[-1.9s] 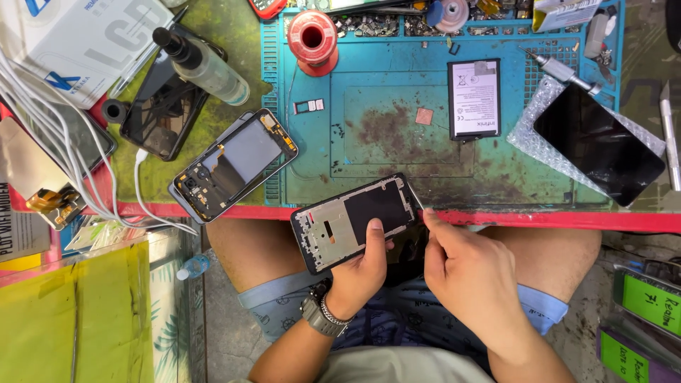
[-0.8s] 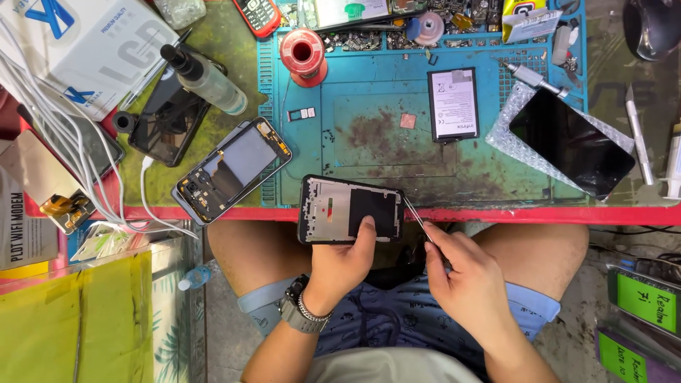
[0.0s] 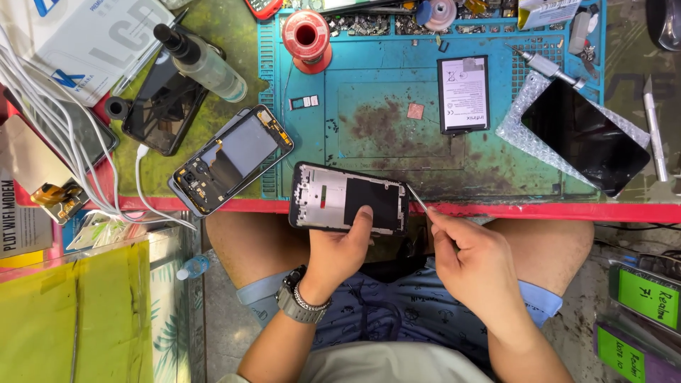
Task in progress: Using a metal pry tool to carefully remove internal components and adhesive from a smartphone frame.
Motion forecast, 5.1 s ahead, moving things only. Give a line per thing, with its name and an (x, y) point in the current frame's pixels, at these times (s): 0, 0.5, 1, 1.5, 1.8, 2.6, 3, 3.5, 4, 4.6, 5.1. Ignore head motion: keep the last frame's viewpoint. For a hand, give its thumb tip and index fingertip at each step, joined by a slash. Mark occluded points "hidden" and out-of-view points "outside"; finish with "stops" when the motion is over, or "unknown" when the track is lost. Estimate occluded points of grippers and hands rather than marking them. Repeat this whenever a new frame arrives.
black and silver smartphone midframe: (349, 200) (365, 174) (386, 157) (382, 154) (383, 154) (386, 154) (385, 155) (386, 152) (383, 164) (406, 218) (409, 223)
metal tweezers pry tool: (429, 213) (444, 218) (449, 219) (446, 215) (451, 218) (444, 195) (469, 203) (458, 222) (451, 223) (454, 230) (453, 232)
left hand: (367, 209)/(357, 224) (379, 186)/(352, 212) (389, 164)/(370, 179) (388, 163)/(377, 170) (388, 161)/(373, 174) (380, 156)/(374, 175) (387, 160)/(376, 168) (388, 160)/(373, 171) (391, 182)/(381, 180) (416, 223)/(404, 237) (418, 225)/(406, 240)
right hand: (443, 236)/(431, 213) (457, 244)/(446, 218) (464, 249)/(453, 223) (461, 251)/(451, 216) (466, 242)/(453, 214) (453, 210)/(442, 193) (475, 221)/(477, 198) (467, 241)/(462, 218) (461, 249)/(457, 223) (461, 253)/(460, 228) (459, 256)/(457, 231)

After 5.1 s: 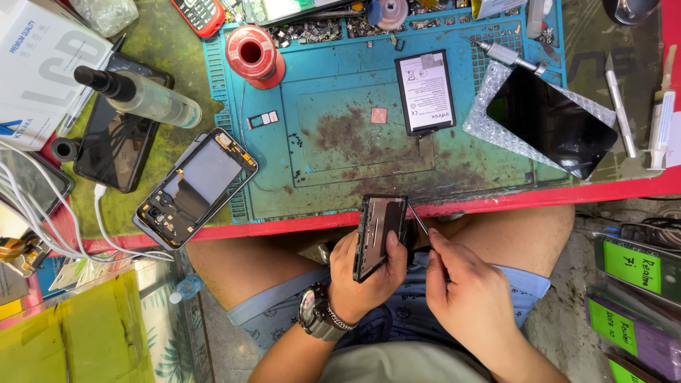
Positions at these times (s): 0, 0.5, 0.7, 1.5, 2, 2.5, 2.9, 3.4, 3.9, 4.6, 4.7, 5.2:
black and silver smartphone midframe: (381, 234) (379, 225) (377, 221) (344, 174) (356, 197) (363, 237) (369, 247) (373, 252) (335, 194) stops
metal tweezers pry tool: (429, 234) (421, 227) (421, 228) (433, 227) (447, 215) (469, 266) (491, 296) (474, 284) (431, 244) (411, 231) stops
left hand: (390, 235)/(380, 251) (392, 231)/(384, 240) (391, 229)/(381, 226) (351, 185)/(344, 178) (354, 212)/(353, 207) (355, 262)/(363, 220) (357, 277)/(369, 232) (369, 280)/(379, 243) (339, 199)/(335, 187) stops
right hand: (437, 258)/(433, 233) (431, 263)/(426, 231) (431, 263)/(426, 230) (444, 248)/(437, 225) (428, 231)/(424, 219) (450, 308)/(440, 295) (452, 330)/(451, 306) (447, 330)/(454, 319) (435, 262)/(431, 231) (428, 257)/(417, 231) (428, 257)/(416, 229) (431, 256)/(412, 227)

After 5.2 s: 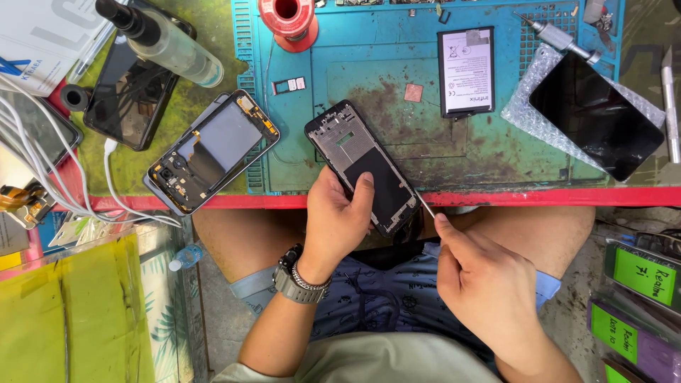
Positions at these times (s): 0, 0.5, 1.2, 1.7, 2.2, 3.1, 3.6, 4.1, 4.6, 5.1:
metal tweezers pry tool: (434, 216) (434, 215) (425, 202) (423, 198) (439, 198) (429, 212) (420, 203) (417, 197) (413, 191) (414, 188)
left hand: (366, 175)/(363, 165) (366, 176)/(364, 167) (366, 175)/(359, 181) (367, 176)/(362, 177) (366, 176)/(363, 176) (366, 176)/(365, 171) (366, 175)/(365, 168) (367, 176)/(363, 178) (366, 175)/(363, 176) (368, 176)/(360, 185)
right hand: (455, 247)/(439, 215) (456, 245)/(437, 215) (448, 228)/(432, 206) (445, 226)/(427, 202) (451, 225)/(447, 203) (445, 239)/(433, 212) (441, 231)/(427, 204) (438, 227)/(425, 200) (433, 224)/(422, 196) (432, 224)/(424, 191)

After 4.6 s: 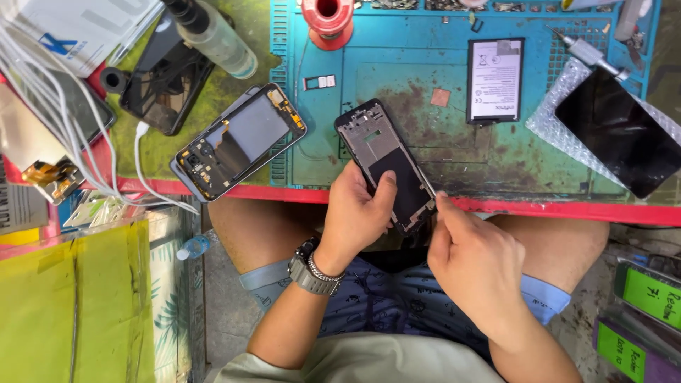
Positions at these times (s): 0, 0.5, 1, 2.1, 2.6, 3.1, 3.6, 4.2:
metal tweezers pry tool: (433, 193) (434, 189) (430, 181) (426, 176) (419, 148) (454, 215) stops
right hand: (452, 226)/(442, 197) (450, 226)/(444, 193) (447, 214)/(439, 187) (437, 200)/(430, 180) (436, 177)/(425, 157) (462, 230)/(457, 203) stops

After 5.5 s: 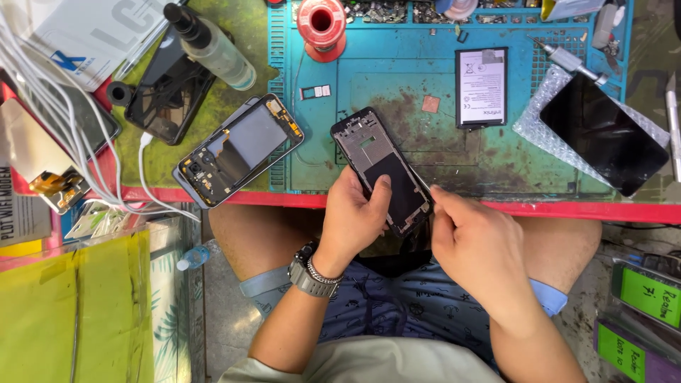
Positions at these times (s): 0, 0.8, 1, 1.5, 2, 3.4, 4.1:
metal tweezers pry tool: (427, 186) (421, 179) (416, 169) (409, 162) (414, 168) (421, 179) (412, 172)
right hand: (445, 213)/(434, 194) (437, 197)/(424, 179) (434, 193)/(422, 176) (425, 182)/(415, 166) (429, 184)/(420, 172) (430, 199)/(421, 180) (425, 195)/(417, 176)

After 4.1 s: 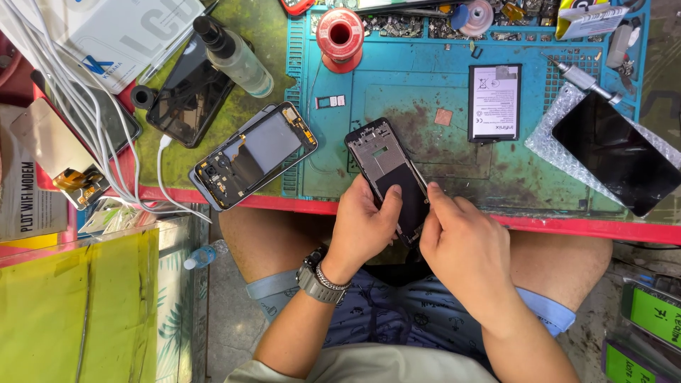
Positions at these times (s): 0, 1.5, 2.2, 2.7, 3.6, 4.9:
black and silver smartphone midframe: (390, 182) (391, 181) (390, 182) (389, 180) (387, 184) (412, 254)
metal tweezers pry tool: (425, 183) (414, 160) (414, 158) (408, 152) (407, 154) (444, 252)
left hand: (395, 185)/(394, 194) (395, 183)/(395, 192) (394, 184)/(394, 191) (391, 181)/(392, 188) (391, 185)/(393, 190) (411, 257)/(412, 264)
right hand: (436, 206)/(429, 187) (428, 190)/(423, 171) (427, 184)/(423, 168) (422, 177)/(418, 164) (422, 170)/(418, 173) (447, 267)/(443, 241)

